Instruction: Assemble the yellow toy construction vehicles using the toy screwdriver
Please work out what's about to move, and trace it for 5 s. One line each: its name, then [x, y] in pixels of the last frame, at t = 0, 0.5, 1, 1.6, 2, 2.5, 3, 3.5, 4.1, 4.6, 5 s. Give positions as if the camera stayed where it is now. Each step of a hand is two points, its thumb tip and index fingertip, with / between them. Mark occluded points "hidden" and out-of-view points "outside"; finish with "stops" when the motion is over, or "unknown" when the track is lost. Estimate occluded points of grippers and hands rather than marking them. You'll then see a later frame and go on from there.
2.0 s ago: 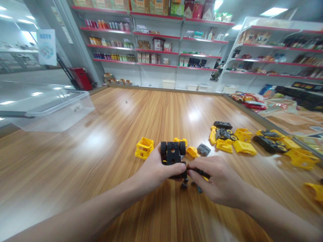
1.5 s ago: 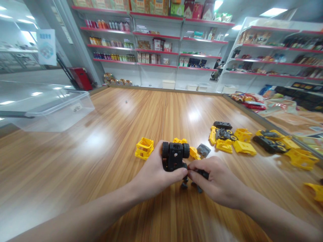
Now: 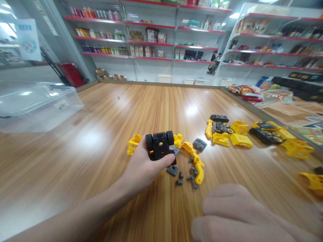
black wheeled toy chassis: [161, 148] [160, 147] [163, 177] [171, 181] [179, 160] [163, 146] [160, 144] [160, 144] [162, 144] [160, 143] [158, 140]
black toy screwdriver: hidden [202, 160] [198, 151] [194, 170] [202, 157] [201, 150] [199, 144] [198, 139] [196, 155] [196, 154] [202, 147]
yellow toy body base with arm mount: [178, 141] [178, 141] [178, 141] [178, 141] [178, 141] [178, 141] [172, 141] [178, 129] [167, 144] [165, 145] [175, 137]
left hand: [175, 153]/[166, 144] [173, 149]/[166, 139] [162, 138]/[158, 143] [166, 142]/[173, 152] [182, 159]/[184, 157] [165, 141]/[169, 143] [163, 139]/[166, 141] [164, 141]/[165, 142] [170, 151]/[173, 142] [167, 152]/[170, 143] [162, 145]/[166, 139]

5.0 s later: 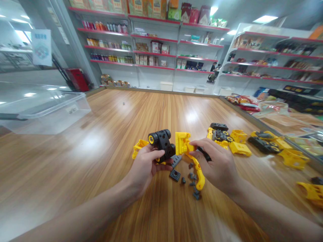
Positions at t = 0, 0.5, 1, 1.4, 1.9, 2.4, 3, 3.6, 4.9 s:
black wheeled toy chassis: [163, 146] [165, 148] [166, 148] [164, 145] [167, 147] [170, 155] [163, 150] [155, 145] [156, 146]
black toy screwdriver: [203, 153] [197, 161] [200, 157] [196, 161] [198, 158] [198, 158] [202, 157] [201, 154] [201, 153]
yellow toy body base with arm mount: [183, 143] [175, 152] [181, 147] [176, 153] [179, 150] [181, 150] [181, 148] [184, 146] [185, 161]
left hand: [166, 151]/[169, 144] [170, 155]/[175, 150] [168, 153]/[171, 148] [168, 150]/[173, 144] [174, 154]/[176, 146] [174, 154]/[179, 148] [164, 147]/[168, 150] [152, 141]/[159, 143] [153, 141]/[161, 144]
right hand: [195, 151]/[192, 146] [188, 161]/[184, 155] [190, 156]/[188, 150] [187, 161]/[183, 155] [189, 158]/[185, 152] [189, 158]/[185, 152] [191, 156]/[187, 151] [193, 154]/[189, 150] [195, 152]/[191, 151]

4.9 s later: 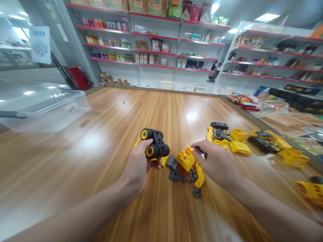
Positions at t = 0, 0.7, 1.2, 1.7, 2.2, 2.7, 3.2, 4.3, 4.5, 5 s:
black wheeled toy chassis: [156, 145] [180, 205] [180, 200] [169, 204] stops
black toy screwdriver: [201, 152] [201, 152] [200, 153] [194, 167] [191, 173] [191, 167] [190, 171] [189, 170] [188, 176] hidden
yellow toy cab frame: [138, 143] [138, 143] [138, 143] [138, 143] [145, 144] [167, 142] [170, 143] [166, 146] [167, 148] [167, 149]
small dark gray square toy block: [174, 175] [174, 175] [174, 175] [174, 175] [174, 175] [174, 175] [174, 175] [178, 170] [177, 177] [176, 179]
left hand: [153, 140]/[161, 142] [186, 208]/[188, 204] [186, 180]/[180, 184] [165, 151]/[162, 152] [151, 149]/[144, 152] [165, 151]/[166, 152] [163, 151]/[165, 153] [168, 152]/[168, 151] [168, 153]/[169, 151] [167, 156]/[170, 152]
right hand: [195, 151]/[191, 150] [196, 151]/[193, 150] [195, 152]/[192, 152] [188, 168]/[185, 169] [183, 179]/[181, 175] [186, 169]/[186, 170] [182, 175]/[183, 172] [184, 174]/[185, 171] [182, 180]/[181, 175] [182, 171]/[176, 167]

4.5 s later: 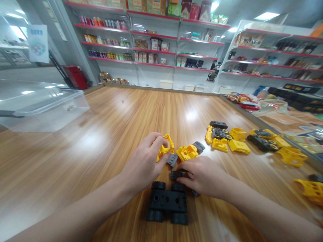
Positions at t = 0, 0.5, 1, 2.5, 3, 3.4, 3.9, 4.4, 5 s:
black toy screwdriver: [187, 175] hidden hidden [200, 163] [198, 162] [198, 151] [199, 155] [201, 160] [203, 156]
yellow toy cab frame: [166, 147] [166, 148] [166, 149] [172, 163] [171, 160] [169, 157] [169, 160] stops
gray toy cab roof plate: [172, 159] [172, 159] [173, 162] [181, 149] [182, 151] [182, 149] [179, 152] [179, 158] [181, 154]
left hand: [167, 152]/[168, 150] [166, 155]/[169, 151] [165, 154]/[170, 147] [178, 167]/[179, 143] [180, 164]/[184, 149] [178, 158]/[180, 144] [181, 165]/[183, 146] [180, 172]/[185, 153] [180, 165]/[186, 147]
right hand: [181, 179]/[180, 174] [182, 170]/[175, 166] [179, 169]/[177, 166] [188, 151]/[181, 150] [188, 152]/[182, 150] [187, 150]/[182, 148] [187, 157]/[182, 150] [185, 164]/[182, 154] [188, 158]/[185, 151]

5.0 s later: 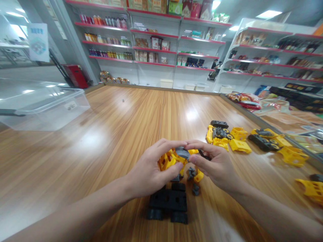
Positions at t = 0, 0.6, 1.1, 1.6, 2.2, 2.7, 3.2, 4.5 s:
black toy screwdriver: [204, 155] [202, 156] [199, 161] [200, 168] [198, 172] [196, 179] [196, 178] [193, 176]
yellow toy cab frame: [170, 161] [171, 163] [168, 161] [173, 166] [168, 172] [174, 182] hidden [171, 149]
gray toy cab roof plate: [182, 153] [181, 156] [178, 155] [177, 168] [175, 173] [173, 190] [178, 186] [162, 154]
left hand: [180, 165]/[187, 146] [181, 165]/[185, 155] [170, 169]/[185, 164] [176, 174]/[187, 159] [175, 177]/[181, 170] [188, 202]/[197, 183] [184, 192]/[196, 188] [162, 143]/[176, 139]
right hand: [189, 157]/[186, 150] [188, 159]/[182, 150] [184, 167]/[181, 145] [185, 169]/[182, 153] [181, 177]/[179, 159] [177, 196]/[179, 178] [180, 190]/[187, 182] [193, 180]/[192, 183]

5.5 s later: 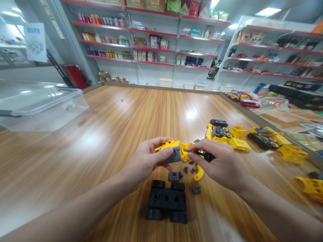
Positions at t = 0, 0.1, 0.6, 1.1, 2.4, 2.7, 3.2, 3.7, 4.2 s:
black toy screwdriver: [204, 155] [205, 158] [200, 162] [201, 161] [202, 159] [201, 162] [201, 164] [198, 165] [201, 162]
yellow toy cab frame: [170, 148] [171, 151] [173, 154] [172, 155] [172, 152] [172, 153] stops
gray toy cab roof plate: [174, 156] [176, 159] [179, 162] [180, 164] [180, 161] [180, 161] [179, 163] [176, 167] [180, 165]
gray toy screw: [187, 151] [188, 154] [184, 162] [184, 162] [185, 158] [185, 159] [184, 160] stops
left hand: [175, 149]/[176, 144] [177, 154]/[177, 145] [182, 162]/[179, 148] [182, 165]/[178, 148] [182, 162]/[177, 146] [182, 162]/[177, 147] [182, 162]/[177, 148] [182, 160]/[178, 149] [183, 166]/[179, 149]
right hand: [191, 155]/[191, 153] [191, 157]/[190, 155] [189, 163]/[187, 161] [186, 162]/[186, 160] [192, 160]/[187, 162] [191, 163]/[186, 164] [192, 164]/[185, 163] [191, 163]/[183, 160] [191, 163]/[190, 164]

